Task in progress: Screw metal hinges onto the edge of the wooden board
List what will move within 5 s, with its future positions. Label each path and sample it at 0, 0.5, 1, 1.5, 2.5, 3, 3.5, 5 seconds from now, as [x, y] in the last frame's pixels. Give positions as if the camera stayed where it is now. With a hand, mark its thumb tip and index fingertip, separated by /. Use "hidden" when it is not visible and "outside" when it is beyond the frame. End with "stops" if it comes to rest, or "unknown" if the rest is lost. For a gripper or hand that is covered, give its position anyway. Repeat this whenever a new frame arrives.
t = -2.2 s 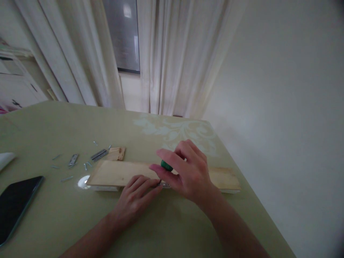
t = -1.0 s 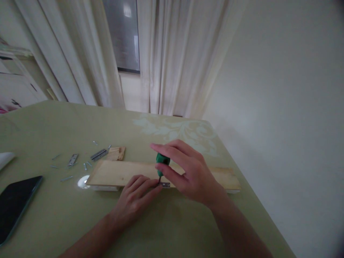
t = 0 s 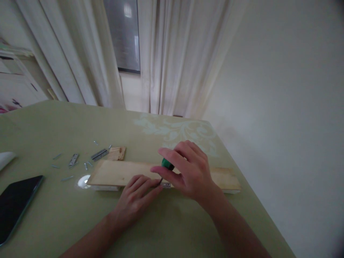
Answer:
green-handled screwdriver: [167, 166] [159, 166] [163, 166] [159, 171] [187, 149] [215, 144] [230, 138] [267, 137]
small silver screw: [95, 142] [95, 142] [95, 142] [95, 142] [95, 142] hidden hidden [175, 139]
left hand: [156, 193]/[163, 188] [155, 192]/[162, 190] [155, 192]/[162, 189] [154, 192]/[162, 191] [156, 185]/[156, 182] unknown
right hand: [156, 166]/[156, 150] [154, 170]/[148, 147] [165, 165]/[150, 145] [154, 177]/[142, 157] [189, 143]/[191, 127] [219, 136]/[226, 119] [243, 133]/[263, 118] [333, 130]/[343, 111]

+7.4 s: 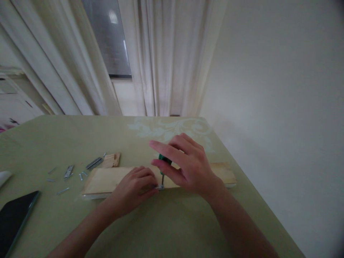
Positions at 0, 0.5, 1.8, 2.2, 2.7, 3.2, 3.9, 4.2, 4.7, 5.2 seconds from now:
green-handled screwdriver: [164, 163] [160, 164] [163, 169] [166, 172] [166, 168] [167, 172] [155, 169] [162, 168] [162, 166] [162, 163]
small silver screw: [162, 187] [154, 187] [150, 186] [150, 187] [151, 186] [151, 187] [145, 186] [149, 187] stops
left hand: [158, 187]/[158, 186] [147, 194]/[155, 188] stops
right hand: [156, 162]/[149, 143] [162, 162]/[152, 144] [155, 168]/[151, 154] [155, 167]/[154, 157] [156, 163]/[159, 153] [160, 164]/[160, 156] [166, 166]/[140, 148] [157, 165]/[153, 150] [149, 168]/[155, 153] [158, 160]/[157, 146]

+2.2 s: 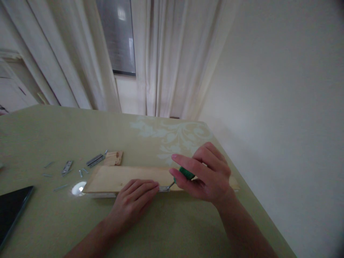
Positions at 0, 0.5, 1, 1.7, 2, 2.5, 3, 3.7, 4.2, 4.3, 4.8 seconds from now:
green-handled screwdriver: [184, 175] [183, 170] [184, 174] [177, 171] [180, 170] [179, 168] [179, 165] [177, 168] [178, 177] [181, 175] [182, 172]
right hand: [172, 169]/[171, 159] [172, 165]/[176, 154] [176, 166]/[176, 157] [185, 168]/[163, 148] [174, 167]/[171, 151] [166, 169]/[171, 155] [175, 161]/[174, 148] [180, 163]/[175, 156] [180, 178]/[184, 173] [176, 168]/[195, 162] [179, 163]/[198, 160]

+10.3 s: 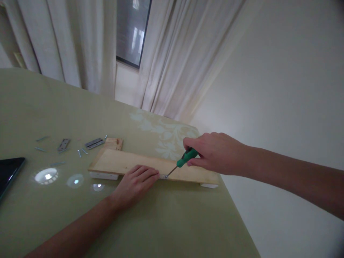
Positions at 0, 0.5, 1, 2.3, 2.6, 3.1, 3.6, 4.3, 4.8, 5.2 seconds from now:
green-handled screwdriver: [184, 159] [184, 160] [183, 159] [184, 164] [180, 161] [182, 162] [184, 166] [182, 163] [183, 162] [181, 169]
right hand: [185, 161]/[192, 153] [186, 162]/[190, 153] [187, 161]/[190, 151] [183, 161]/[193, 155] [183, 156]/[188, 155] [184, 159]/[195, 158] [179, 156]/[194, 159] [186, 166]/[188, 158] [187, 165]/[192, 159] [188, 165]/[189, 167]

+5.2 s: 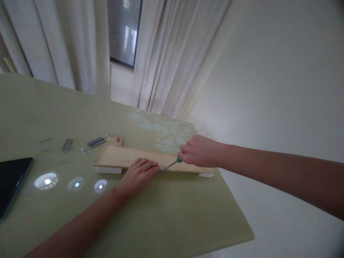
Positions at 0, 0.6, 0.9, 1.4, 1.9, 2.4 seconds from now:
green-handled screwdriver: [180, 159] [174, 156] [171, 156] [171, 158] [171, 157] [167, 152]
right hand: [185, 155]/[186, 157] [181, 149]/[185, 152] [176, 150]/[181, 152] [178, 151]/[182, 154] [177, 151]/[182, 154] [172, 154]/[173, 149]

